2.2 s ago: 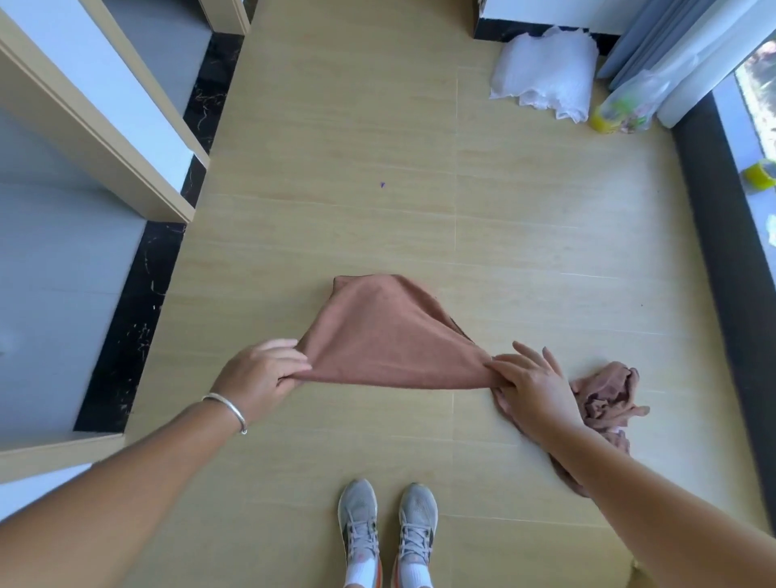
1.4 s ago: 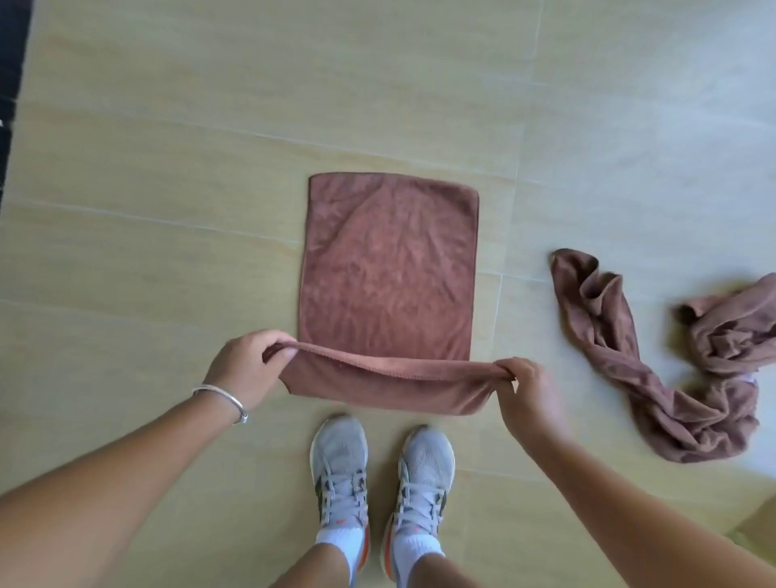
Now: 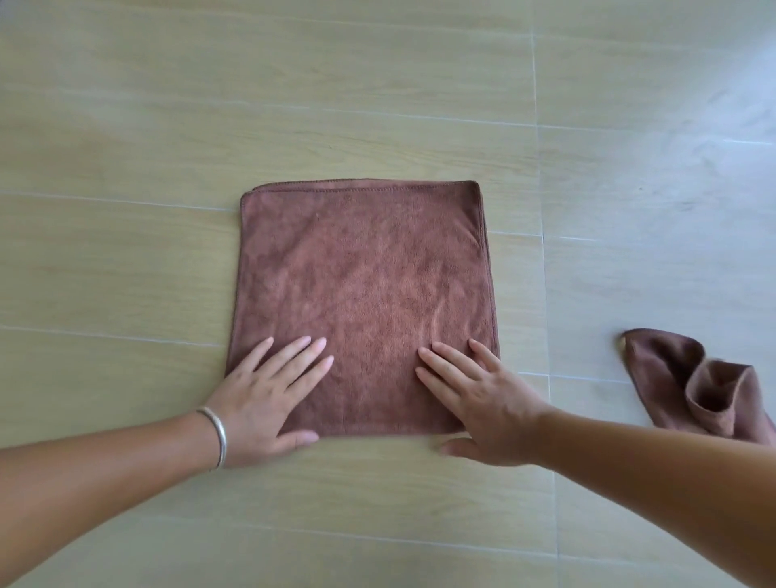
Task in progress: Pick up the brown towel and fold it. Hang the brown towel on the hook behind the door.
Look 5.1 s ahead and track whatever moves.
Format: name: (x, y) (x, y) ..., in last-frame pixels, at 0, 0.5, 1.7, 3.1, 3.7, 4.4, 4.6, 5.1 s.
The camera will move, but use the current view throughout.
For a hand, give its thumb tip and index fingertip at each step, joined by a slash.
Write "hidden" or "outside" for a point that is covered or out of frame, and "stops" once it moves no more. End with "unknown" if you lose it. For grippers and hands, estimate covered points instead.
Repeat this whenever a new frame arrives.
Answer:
left hand: (314, 432)/(317, 362) (245, 431)/(284, 383) unknown
right hand: (440, 444)/(429, 367) (449, 427)/(440, 389) unknown

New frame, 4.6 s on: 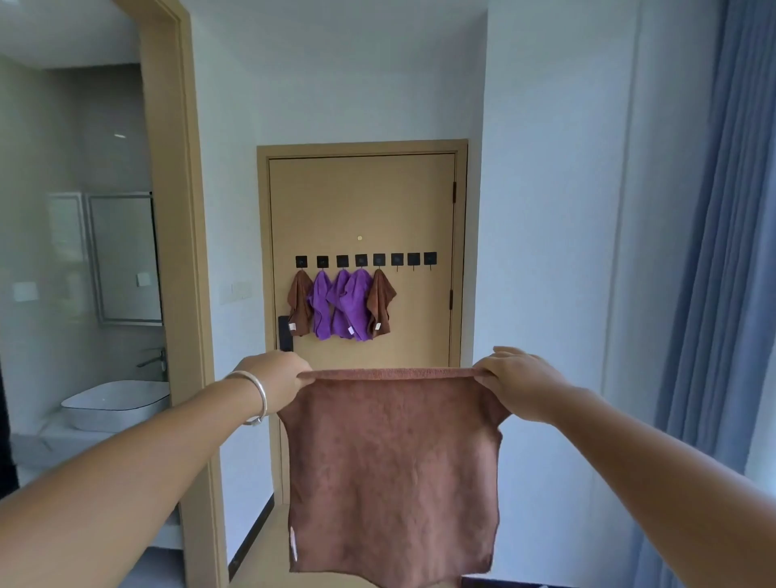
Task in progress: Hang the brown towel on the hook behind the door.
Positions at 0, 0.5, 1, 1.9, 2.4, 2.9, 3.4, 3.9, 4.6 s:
brown towel: (393, 473) (379, 386) (372, 353) (397, 323) (387, 302) (390, 287) (395, 291) (398, 295) (395, 297)
left hand: (309, 368)/(293, 392) (329, 329)/(321, 339) (338, 316)/(332, 323) (367, 300)/(365, 305) (367, 280)/(371, 282) (369, 281)/(376, 279) (388, 275)/(390, 273) (392, 292)/(392, 291) (414, 274)/(417, 271)
right hand: (478, 368)/(474, 376) (441, 328)/(442, 335) (420, 316)/(422, 323) (424, 296)/(425, 301) (416, 280)/(414, 285) (420, 269)/(413, 268) (403, 280)/(403, 275) (401, 291)/(399, 279) (434, 280)/(434, 278)

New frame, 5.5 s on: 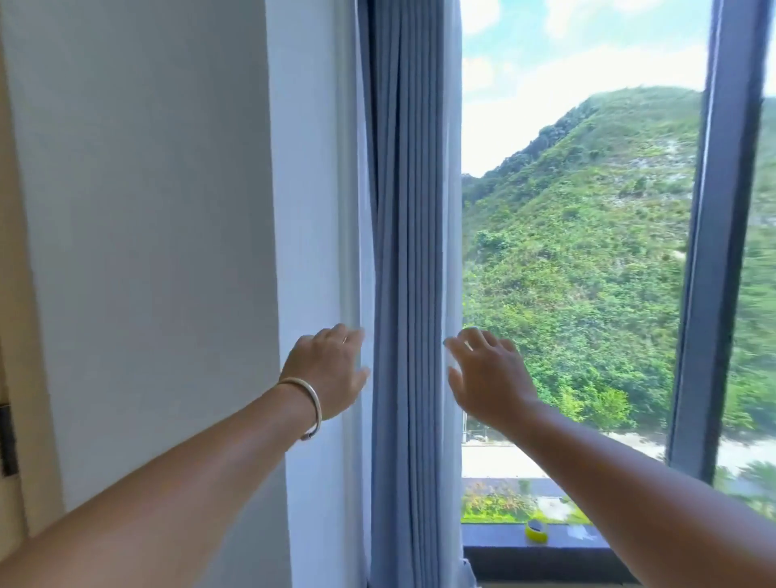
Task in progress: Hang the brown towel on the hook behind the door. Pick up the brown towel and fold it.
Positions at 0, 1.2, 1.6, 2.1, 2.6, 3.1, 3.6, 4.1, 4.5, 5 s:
left hand: (368, 360)/(362, 325) outside outside outside outside unknown
right hand: (452, 369)/(451, 350) outside unknown

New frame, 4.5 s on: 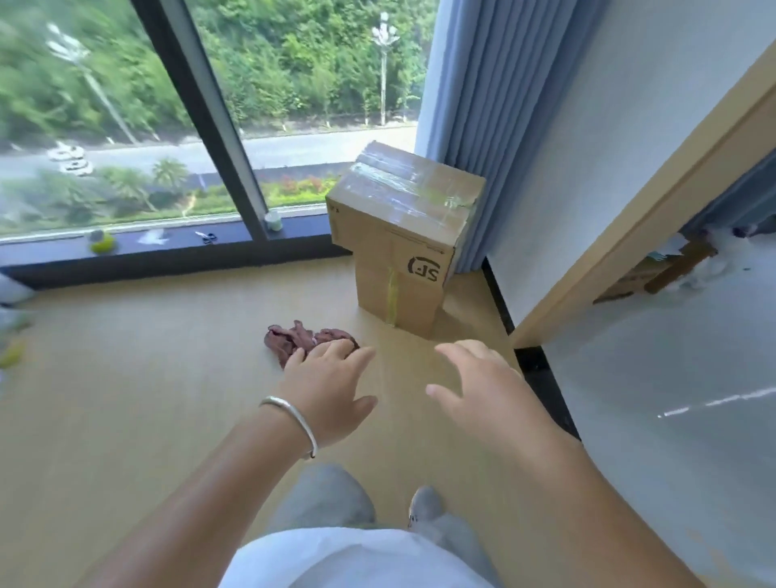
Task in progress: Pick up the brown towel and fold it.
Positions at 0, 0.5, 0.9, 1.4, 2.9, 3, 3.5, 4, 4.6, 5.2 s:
brown towel: (337, 338) (337, 338) (337, 338) (337, 338) (16, 461) outside outside (182, 497) (205, 487) (211, 481)
left hand: (380, 389)/(378, 343) (240, 380)/(222, 354) (199, 405)/(177, 395) (251, 430)/(231, 431) (39, 533)/(48, 532) outside outside (249, 548)/(253, 543) (212, 535)/(201, 540) (212, 516)/(189, 519)
right hand: (426, 379)/(434, 337) (287, 346)/(278, 321) (238, 356)/(218, 346) (268, 393)/(257, 397) (91, 390)/(86, 402) (32, 397)/(28, 412) (92, 437)/(86, 451) (243, 432)/(246, 439) (207, 442)/(204, 445) (207, 455)/(194, 464)

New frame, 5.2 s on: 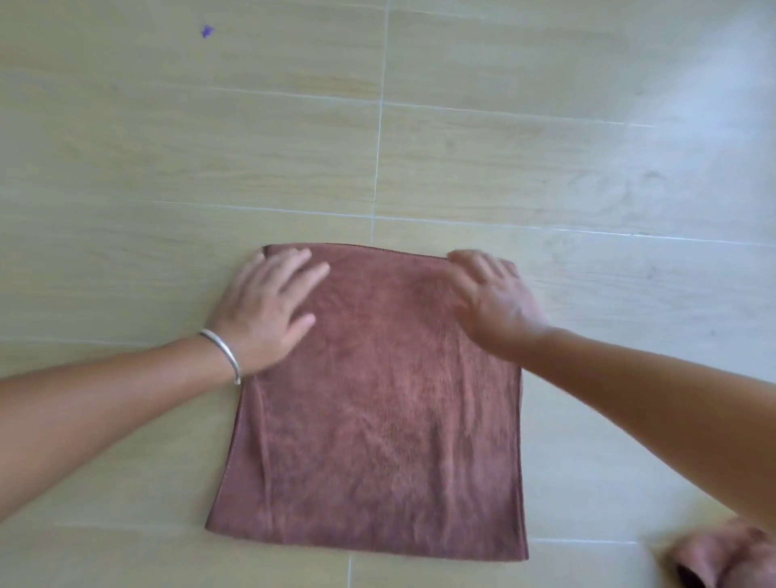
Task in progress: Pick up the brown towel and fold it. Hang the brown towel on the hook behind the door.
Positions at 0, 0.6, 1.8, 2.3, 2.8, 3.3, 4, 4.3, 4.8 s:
brown towel: (378, 406) (385, 298) (384, 354) hidden hidden hidden hidden hidden hidden
left hand: (308, 320)/(314, 268) (351, 319)/(358, 278) (137, 422)/(169, 343) unknown
right hand: (457, 303)/(442, 271) (418, 347)/(407, 303) (610, 421)/(597, 309) unknown

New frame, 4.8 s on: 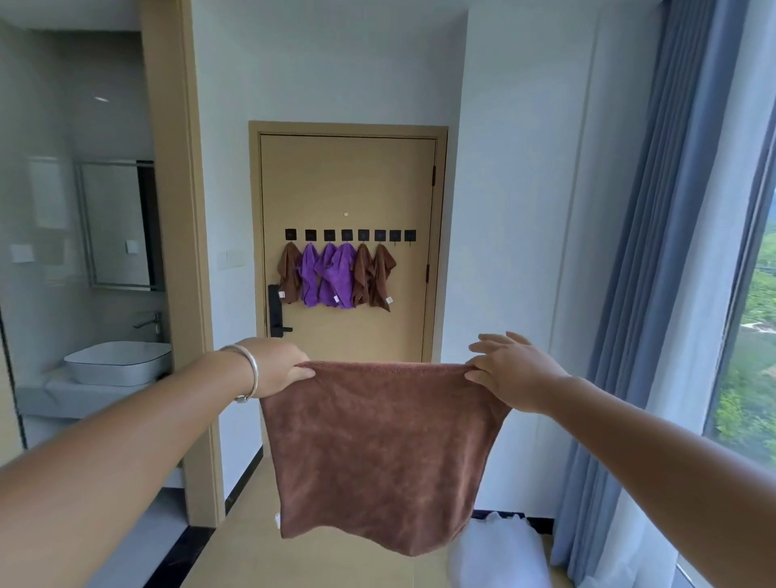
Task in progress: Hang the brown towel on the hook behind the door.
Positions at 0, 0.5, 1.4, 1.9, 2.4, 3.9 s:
brown towel: (382, 451) (386, 384) (378, 312) (378, 294) (389, 287) (391, 271)
left hand: (314, 368)/(293, 382) (338, 325)/(327, 336) (351, 275)/(350, 280) (357, 271)/(355, 275) (369, 261)/(368, 265) (389, 255)/(392, 249)
right hand: (465, 367)/(460, 364) (441, 325)/(441, 327) (415, 274)/(417, 280) (408, 268)/(412, 275) (412, 260)/(416, 264) (400, 256)/(399, 251)

